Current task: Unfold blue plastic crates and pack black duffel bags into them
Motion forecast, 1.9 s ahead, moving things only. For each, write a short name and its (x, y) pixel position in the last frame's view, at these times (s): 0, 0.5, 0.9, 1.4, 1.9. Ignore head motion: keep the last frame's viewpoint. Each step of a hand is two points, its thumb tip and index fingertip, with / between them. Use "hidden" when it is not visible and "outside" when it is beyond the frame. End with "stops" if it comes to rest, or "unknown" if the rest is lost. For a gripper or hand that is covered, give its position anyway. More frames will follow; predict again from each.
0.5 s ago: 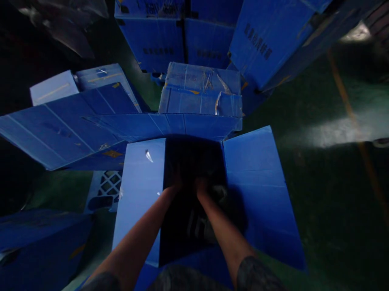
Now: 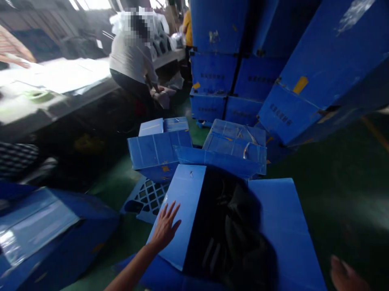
blue plastic crate: (222, 230) (198, 223) (201, 225) (202, 213) (199, 222)
left hand: (177, 222)/(179, 207) (176, 246)/(185, 223) (174, 245)/(184, 224) (182, 251)/(188, 225) (130, 254)/(138, 247)

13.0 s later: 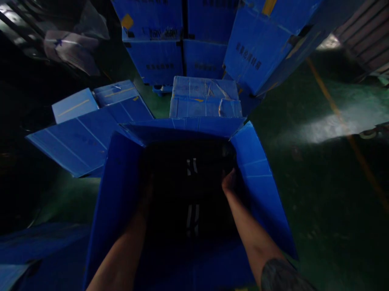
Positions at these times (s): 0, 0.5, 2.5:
blue plastic crate: (190, 198) (190, 198) (202, 196)
black duffel bag with white stripes: (190, 170) (189, 171) (205, 164)
left hand: (152, 177)/(147, 177) (174, 198)/(173, 186) (159, 257)/(172, 226)
right hand: (225, 172)/(234, 170) (212, 193)/(212, 183) (179, 186)/(180, 184)

